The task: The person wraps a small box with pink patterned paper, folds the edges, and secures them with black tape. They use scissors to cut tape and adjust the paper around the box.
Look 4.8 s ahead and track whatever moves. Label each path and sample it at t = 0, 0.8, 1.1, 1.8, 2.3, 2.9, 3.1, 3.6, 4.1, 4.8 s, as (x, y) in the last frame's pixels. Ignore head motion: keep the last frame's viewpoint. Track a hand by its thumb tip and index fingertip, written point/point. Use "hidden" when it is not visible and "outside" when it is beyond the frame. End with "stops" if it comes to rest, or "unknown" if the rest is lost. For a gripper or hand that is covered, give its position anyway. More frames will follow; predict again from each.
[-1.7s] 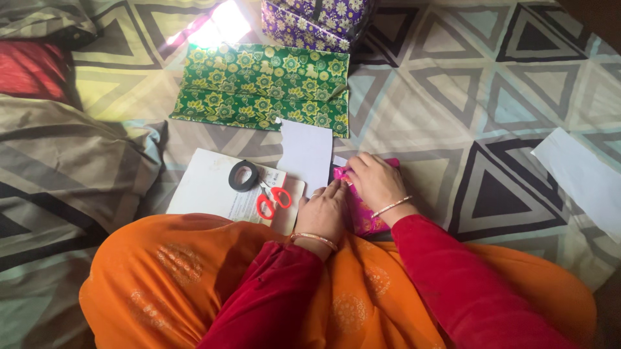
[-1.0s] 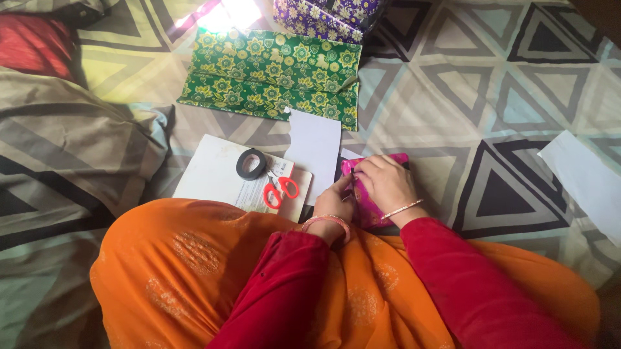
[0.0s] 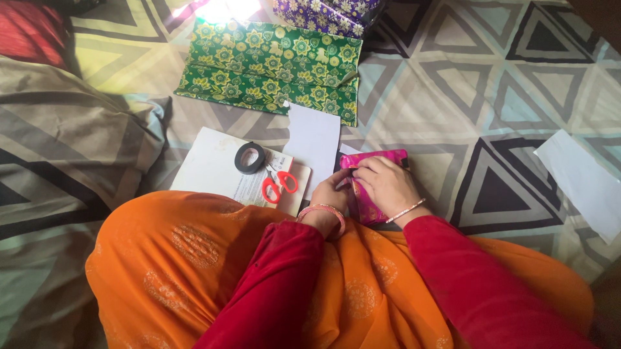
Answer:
black tape roll: (249, 158) (249, 158) (249, 158) (249, 158) (249, 158) (249, 158) (249, 158) (249, 158) (243, 155) (335, 155)
left hand: (349, 186)/(349, 170) (344, 190)/(349, 176) (346, 188)/(349, 178) (342, 194)/(350, 173) (347, 193)/(348, 175) (348, 188)/(349, 173) (349, 190)/(348, 172) (331, 174)/(331, 166) (279, 167)/(268, 156) (326, 163)/(326, 161)
right hand: (359, 179)/(357, 173) (371, 186)/(355, 177) (366, 190)/(353, 179) (372, 181)/(359, 170) (373, 179)/(359, 166) (373, 183)/(357, 168) (372, 185)/(354, 169) (376, 186)/(360, 168) (394, 180)/(387, 164) (407, 170)/(400, 159)

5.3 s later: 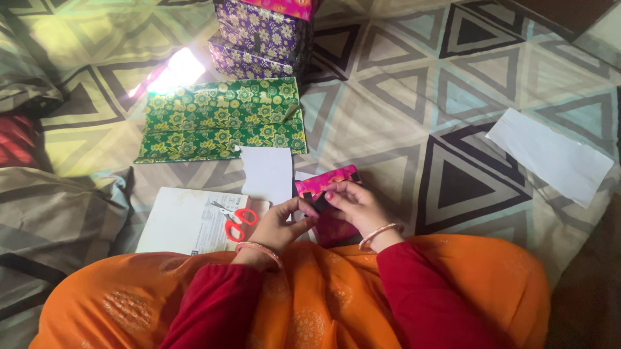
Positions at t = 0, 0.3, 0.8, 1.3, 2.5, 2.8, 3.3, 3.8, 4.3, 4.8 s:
black tape roll: (323, 204) (320, 208) (317, 214) (319, 212) (217, 199) (219, 197) (233, 194) (234, 207) (238, 213) (241, 218)
red-handled scissors: (235, 218) (235, 218) (235, 218) (235, 218) (235, 218) (230, 225) (274, 187) (270, 210) (268, 212) (258, 220)
left hand: (313, 222)/(313, 220) (315, 218)/(309, 210) (320, 224)/(311, 210) (320, 231)/(319, 202) (218, 185)/(215, 184) (215, 182)/(217, 181) (224, 180)/(231, 176) (232, 200)/(240, 189) (240, 197)/(244, 196) (243, 196)/(245, 196)
right hand: (333, 195)/(329, 190) (327, 198)/(328, 198) (325, 201)/(328, 200) (333, 197)/(332, 199) (259, 203)/(257, 201) (240, 241)/(252, 224) (288, 199)/(298, 187) (294, 227)/(297, 201) (291, 234)/(295, 205) (281, 239)/(289, 214)

